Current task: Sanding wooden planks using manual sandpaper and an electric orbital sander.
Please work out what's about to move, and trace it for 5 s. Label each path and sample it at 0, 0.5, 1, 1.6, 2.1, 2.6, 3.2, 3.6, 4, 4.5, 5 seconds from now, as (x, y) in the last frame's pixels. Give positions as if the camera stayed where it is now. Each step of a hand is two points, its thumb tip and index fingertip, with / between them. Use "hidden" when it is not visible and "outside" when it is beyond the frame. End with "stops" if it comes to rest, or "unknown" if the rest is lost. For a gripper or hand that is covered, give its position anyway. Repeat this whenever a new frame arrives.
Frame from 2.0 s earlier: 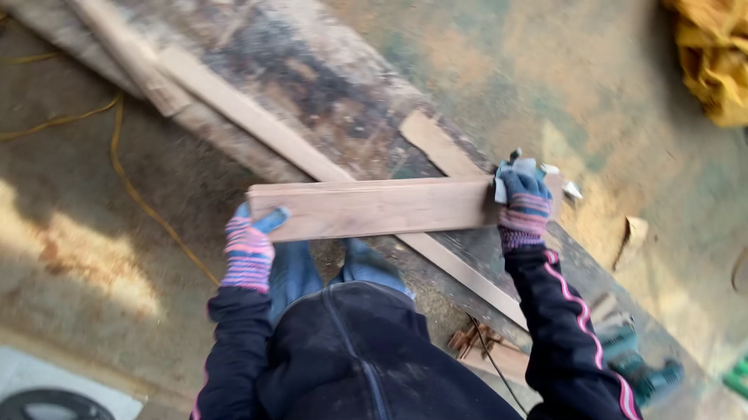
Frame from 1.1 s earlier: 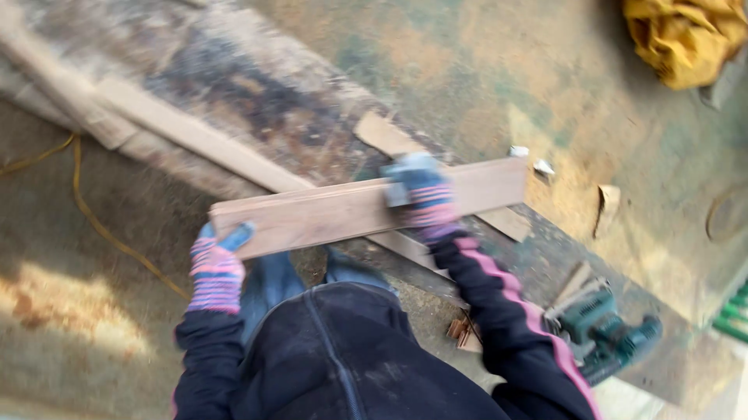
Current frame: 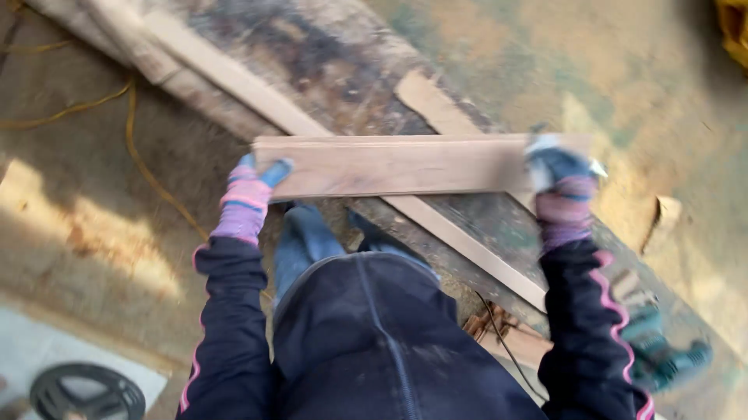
pale sanded wooden plank: (415, 166) (442, 175) (436, 176) (430, 174) (436, 173) (412, 172) (386, 177) (382, 178) (383, 176) (449, 186) (495, 178)
folded gray sandpaper: (541, 161) (322, 213) (363, 205) (584, 174) (290, 209) (502, 175) (531, 160) (538, 179) (479, 176) (480, 138) (321, 212)
left hand: (288, 167)/(269, 155) (297, 188)/(269, 172) (296, 187)/(268, 176) (294, 178)/(264, 166) (290, 177)/(262, 169) (289, 176)/(259, 163) (270, 182)/(238, 174) (265, 181)/(237, 178) (263, 177)/(231, 172) (435, 236)/(438, 193) (461, 230)/(452, 192)
right hand: (533, 164)/(529, 152) (317, 227)/(305, 207) (364, 219)/(346, 204) (562, 184)/(551, 171) (301, 228)/(281, 214) (502, 180)/(506, 162) (524, 167)/(528, 168) (532, 179)/(536, 163) (463, 175)/(469, 162) (495, 163)/(467, 132) (332, 225)/(309, 220)

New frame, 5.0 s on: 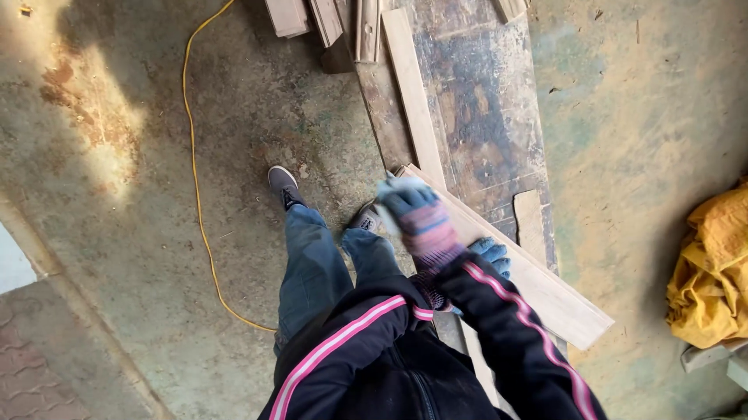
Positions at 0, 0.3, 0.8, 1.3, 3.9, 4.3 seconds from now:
pale sanded wooden plank: (503, 257) (496, 251) (518, 243) (457, 205) outside outside
folded gray sandpaper: (394, 198) (405, 208) (599, 235) (573, 239) hidden (105, 203)
left hand: (466, 281)/(478, 248) (477, 276)/(488, 242) (426, 191)/(391, 135) (286, 155)/(289, 148) outside outside
right hand: (393, 214)/(381, 197) (400, 213)/(400, 198) (586, 236)/(592, 234) (564, 237)/(567, 242) unknown

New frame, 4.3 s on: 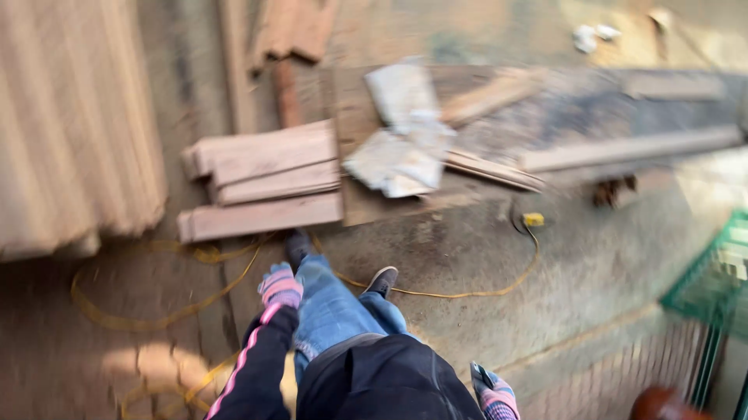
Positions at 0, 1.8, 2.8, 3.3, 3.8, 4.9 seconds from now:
folded gray sandpaper: (480, 377) (468, 342) (486, 327) (511, 294) (542, 224) (530, 169)
reddish-brown wooden plank: hidden (574, 158) (574, 158) (574, 158) (574, 158) (562, 149)
right hand: (468, 399)/(469, 392) (471, 339)/(466, 340) (488, 321)/(484, 324) (511, 287)/(504, 290) (544, 218)/(539, 219) (532, 167)/(528, 165)

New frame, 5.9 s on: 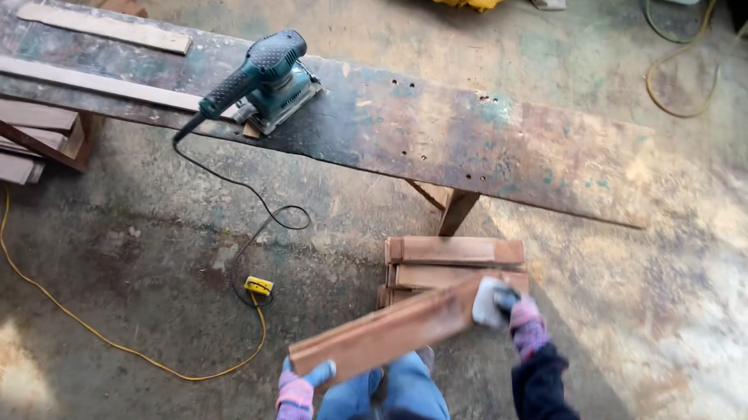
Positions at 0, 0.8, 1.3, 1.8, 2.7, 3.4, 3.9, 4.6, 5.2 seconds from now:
folded gray sandpaper: (490, 302) (426, 117) (438, 101) (278, 175) (108, 231) (126, 203) (106, 203) (83, 200) (127, 224)
reddish-brown wooden plank: (397, 329) (385, 191) (396, 182) (229, 264) outside (21, 190) outside stops
light brown wooden planks: hidden (398, 148) (302, 187) stops
left hand: (331, 364)/(307, 345) (355, 278)/(364, 271) (390, 296)/(403, 294) (257, 361)/(264, 346) outside outside/(5, 209) outside (122, 216)/(143, 221) (144, 228)/(162, 232)
right hand: (498, 302)/(500, 297) (422, 109)/(419, 110) (450, 99)/(439, 85) (267, 176)/(265, 167) (131, 224)/(133, 217) (157, 201)/(164, 196) (140, 216)/(154, 214) (77, 237)/(85, 199) (138, 235)/(160, 229)

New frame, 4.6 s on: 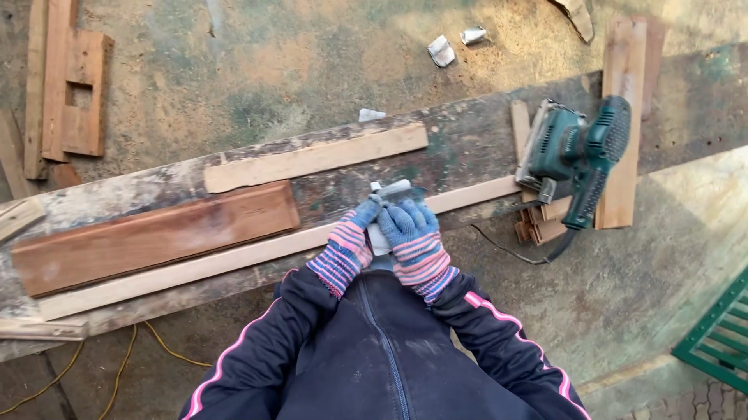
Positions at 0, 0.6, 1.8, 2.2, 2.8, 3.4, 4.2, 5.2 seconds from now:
folded gray sandpaper: (388, 210) (423, 212) (433, 157) (443, 147) stops
teal electric orbital sander: (576, 149) (576, 149) (576, 149) (576, 149) (591, 163) (365, 214) (319, 214) (262, 224)
left hand: (373, 202)/(390, 198) (396, 204)/(399, 199) (413, 171)/(399, 189) (382, 185)/(376, 204) (344, 232)/(343, 231) (338, 322)/(341, 291) (369, 202)/(355, 185) (313, 209)/(297, 191)
right hand: (389, 249)/(383, 207) (432, 217)/(429, 200) (430, 145)/(436, 112) (581, 165)/(614, 157) (594, 187)/(587, 186) (412, 264)/(416, 240) (399, 226)/(413, 199) (306, 214)/(298, 197)

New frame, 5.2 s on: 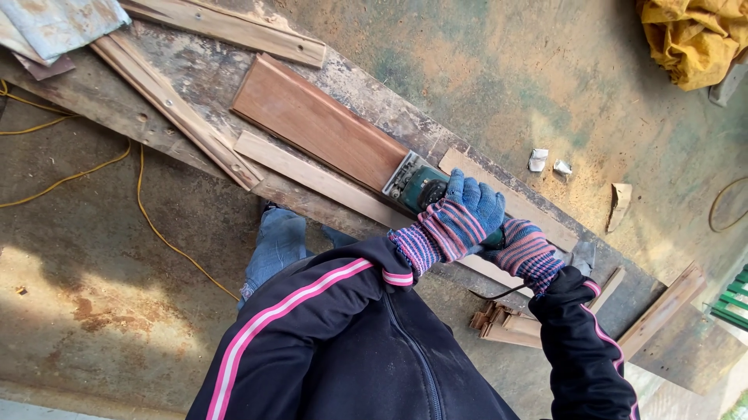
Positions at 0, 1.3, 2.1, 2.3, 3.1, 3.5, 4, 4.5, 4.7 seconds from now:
teal electric orbital sander: (438, 196) (393, 164) (345, 122) (330, 116) (273, 78) (219, 68) (476, 192) (498, 218) (499, 217)
left hand: (486, 222)/(490, 198) (445, 196)/(453, 158) (397, 170)/(411, 120) (385, 165)/(396, 105) (278, 78)/(265, 4) (177, 10)/outside (473, 168)/(467, 151) (511, 205)/(490, 189) (513, 202)/(488, 189)
right hand: (456, 212)/(459, 193) (443, 218)/(449, 199) (395, 185)/(405, 162) (382, 179)/(390, 158) (295, 123)/(309, 106) (264, 122)/(280, 104) (482, 235)/(487, 210) (505, 255)/(509, 234) (503, 251)/(508, 232)

